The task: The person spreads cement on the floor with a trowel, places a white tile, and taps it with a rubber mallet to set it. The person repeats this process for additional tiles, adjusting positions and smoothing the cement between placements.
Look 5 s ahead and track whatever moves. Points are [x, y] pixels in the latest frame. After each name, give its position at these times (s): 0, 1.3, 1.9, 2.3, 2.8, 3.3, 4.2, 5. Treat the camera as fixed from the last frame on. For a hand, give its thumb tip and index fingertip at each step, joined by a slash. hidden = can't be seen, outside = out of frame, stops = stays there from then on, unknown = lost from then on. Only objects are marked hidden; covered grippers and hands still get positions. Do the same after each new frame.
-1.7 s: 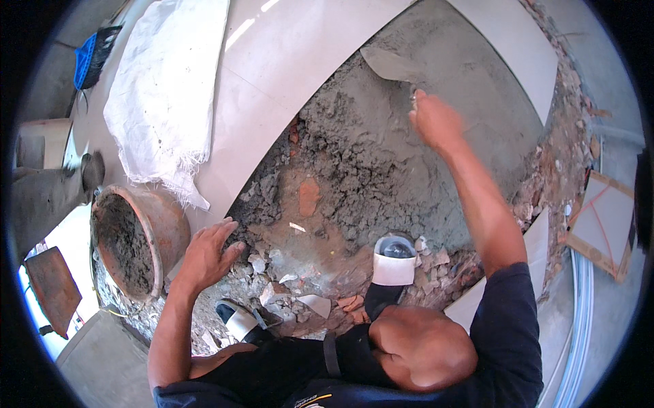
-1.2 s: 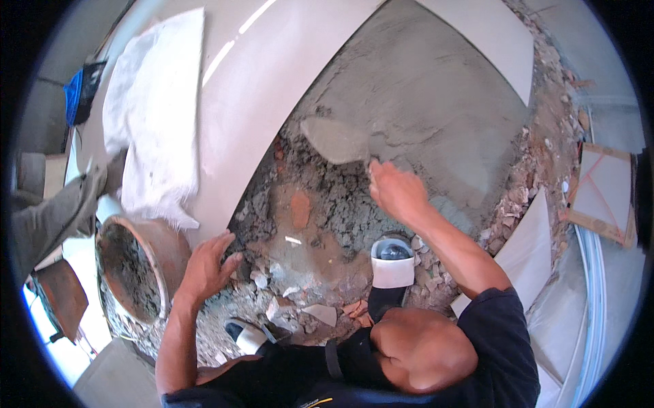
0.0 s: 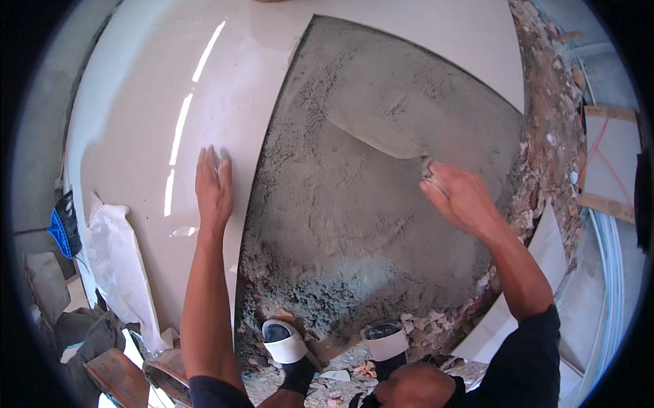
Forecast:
steel trowel with wooden handle: [393, 141] [526, 130] [395, 144] [365, 79] [355, 125] [411, 227] [424, 304] [445, 319]
left hand: [224, 163]/[210, 149] [230, 142]/[212, 126] [240, 138]/[218, 124] [239, 136]/[219, 122] [236, 133]/[220, 120] [236, 131]/[221, 117] [223, 132]/[207, 117] [224, 142]/[210, 124]
right hand: [427, 178]/[433, 162] [529, 170]/[538, 163] [419, 177]/[429, 165] [398, 119]/[406, 102] [402, 174]/[406, 157] [408, 280]/[418, 267] [407, 324]/[404, 321] [441, 338]/[430, 341]

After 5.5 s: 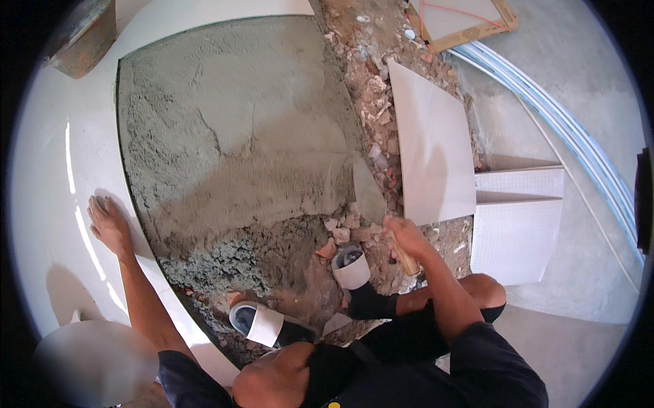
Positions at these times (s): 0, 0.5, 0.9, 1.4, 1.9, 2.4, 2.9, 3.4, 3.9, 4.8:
steel trowel with wooden handle: [370, 199] [316, 81] [325, 71] [320, 53] [324, 62] [335, 153] [361, 190] [311, 269] [318, 269] [318, 269]
left hand: [107, 201]/[92, 197] [106, 207]/[92, 202] [106, 209]/[92, 203] [107, 211]/[94, 206] [108, 210]/[95, 204] [111, 208]/[97, 202] [103, 251]/[90, 255] [144, 315]/[139, 314] [107, 219]/[91, 218] [117, 195]/[96, 198]
right hand: [382, 213]/[380, 225] [336, 99]/[348, 101] [340, 78]/[349, 96] [334, 58]/[340, 73] [342, 70]/[345, 89] [360, 168]/[369, 175] [383, 223]/[390, 221] [343, 271]/[348, 264] [322, 200]/[314, 186] [125, 73]/[131, 72]

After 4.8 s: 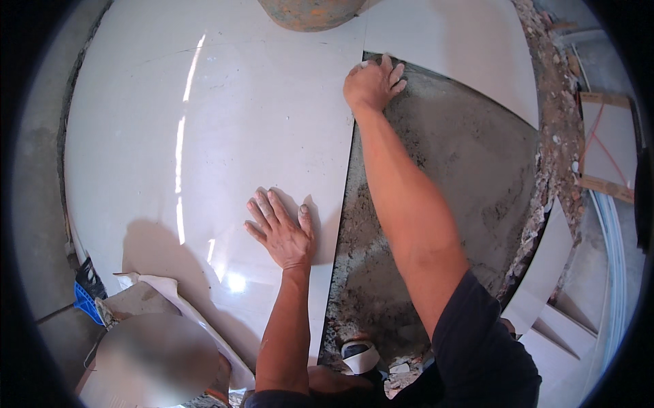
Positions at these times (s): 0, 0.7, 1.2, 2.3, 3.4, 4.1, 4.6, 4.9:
large glossy white tile: [542, 265] [542, 265] [542, 265] [527, 275] [532, 257] [499, 252] [452, 215] [442, 213]
left hand: [302, 208]/[267, 193] [298, 205]/[265, 190] [281, 202]/[261, 185] [485, 311]/[473, 306] [537, 274]/[524, 269] [429, 308]/[410, 300] [317, 285]/[323, 292] [308, 277]/[317, 283]
right hand: [359, 69]/[363, 69] [350, 141]/[357, 141] [489, 319]/[491, 319] [519, 318]/[520, 321] [533, 307]/[527, 309] [524, 318]/[514, 312] [532, 275]/[516, 271] [529, 269]/[514, 267]

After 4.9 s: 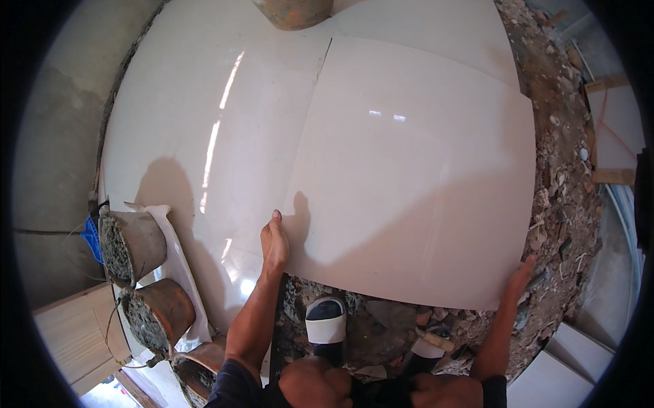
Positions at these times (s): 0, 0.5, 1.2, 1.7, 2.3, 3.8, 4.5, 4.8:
large glossy white tile: [414, 173] [409, 173] [416, 192] [416, 191] [420, 188] [431, 176] stops
rubber mallet with wooden handle: [521, 320] [521, 320] [521, 320] [521, 320] [521, 320] [527, 231] [478, 156] [459, 124]
left hand: [272, 211]/[285, 229] [269, 210]/[282, 222] [254, 211]/[277, 223] [260, 210]/[272, 224] [362, 155]/[340, 126] [426, 185]/[420, 149] [364, 129]/[327, 113] [361, 127]/[320, 115]
right hand: [533, 254]/[518, 260] [531, 251]/[517, 256] [517, 246]/[505, 255] [510, 244]/[504, 256] [486, 184]/[505, 171] [497, 278]/[491, 275] [478, 216]/[484, 216] [468, 188]/[475, 185]

